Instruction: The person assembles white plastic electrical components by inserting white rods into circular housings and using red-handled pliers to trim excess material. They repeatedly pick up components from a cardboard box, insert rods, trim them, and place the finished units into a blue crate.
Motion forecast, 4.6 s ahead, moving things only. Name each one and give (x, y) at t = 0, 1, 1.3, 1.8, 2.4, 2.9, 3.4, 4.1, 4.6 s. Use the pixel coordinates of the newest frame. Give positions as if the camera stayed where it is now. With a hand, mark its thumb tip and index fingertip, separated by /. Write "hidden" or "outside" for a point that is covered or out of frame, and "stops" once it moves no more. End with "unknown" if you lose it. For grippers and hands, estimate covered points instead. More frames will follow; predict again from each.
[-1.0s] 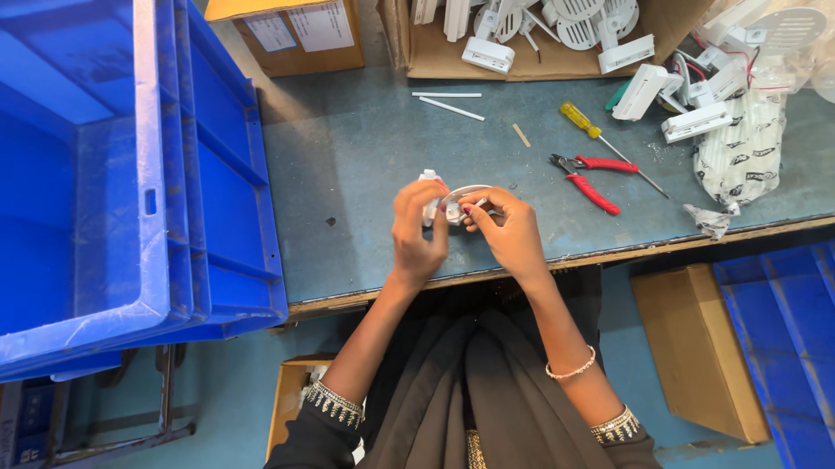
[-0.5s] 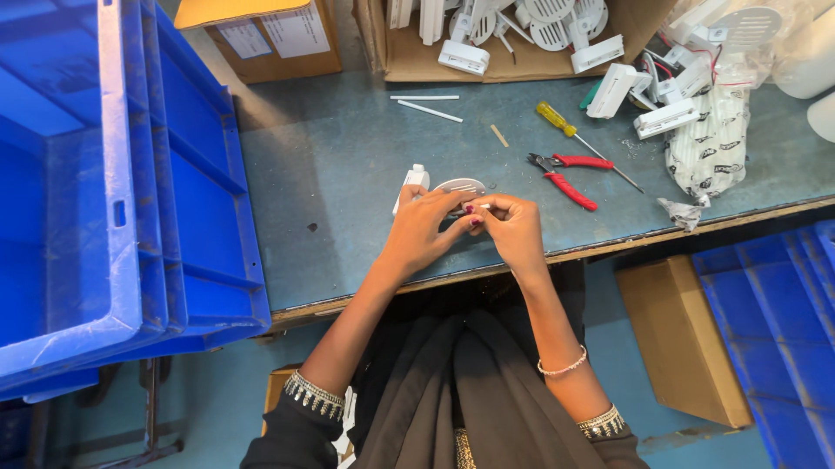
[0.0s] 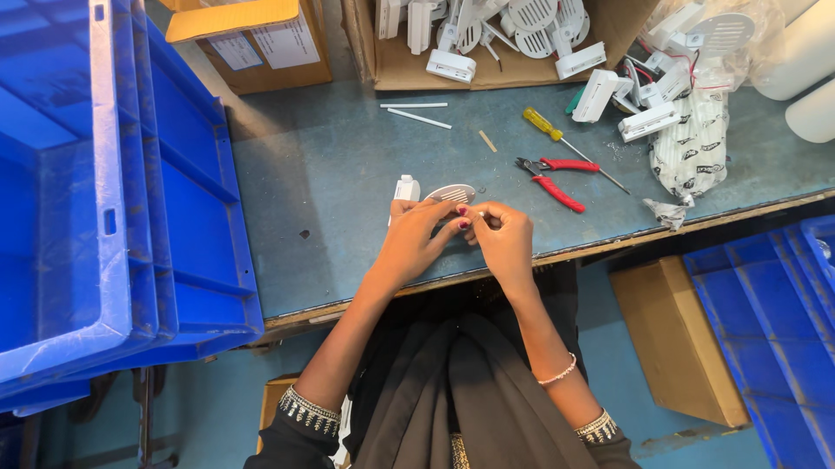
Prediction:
red-handled cutting pliers: (551, 175) (551, 175) (551, 175) (543, 173) (543, 164) (510, 264) (504, 266) (501, 263) (505, 248)
left hand: (463, 224)/(464, 208) (475, 219)/(477, 213) (481, 219)/(480, 216) (485, 218)/(481, 218) (490, 223)/(489, 217) (486, 229)/(484, 226) (485, 234)/(485, 233) (484, 232)/(486, 230) (483, 219)/(482, 216)
right hand: (465, 207)/(462, 210) (494, 218)/(488, 211) (493, 216)/(492, 216) (544, 196)/(573, 153) (543, 184)/(562, 156) (503, 278)/(495, 272) (497, 282)/(489, 273) (488, 273)/(498, 277) (492, 256)/(494, 260)

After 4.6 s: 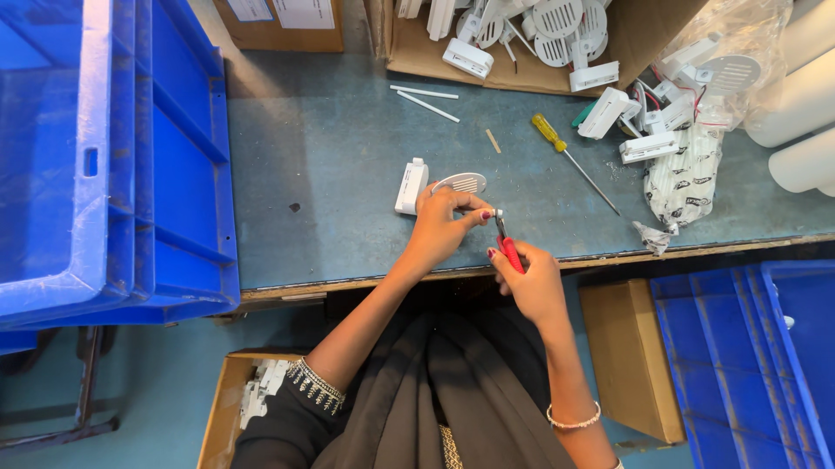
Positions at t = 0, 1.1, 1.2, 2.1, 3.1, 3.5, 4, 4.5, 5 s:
white plastic fixture with round slotted housing: (441, 186) (440, 186) (441, 185) (454, 188) (453, 189) (451, 190) (456, 188) (445, 192) outside
red-handled cutting pliers: (508, 248) (506, 245) (511, 246) (555, 191) stops
left hand: (489, 216)/(488, 213) (488, 210)/(486, 206) (489, 210)/(487, 207) (446, 187)/(447, 185) (445, 184)/(445, 187) (454, 196)/(454, 180) (469, 211)/(463, 207) (410, 162)/(415, 158) (405, 155)/(414, 156)
right hand: (493, 254)/(493, 258) (492, 252)/(496, 255) (500, 250)/(507, 250) (482, 206)/(474, 199) (461, 206)/(457, 202) (489, 198)/(488, 193) (491, 197)/(491, 198) (477, 194)/(471, 180) outside/(611, 6)

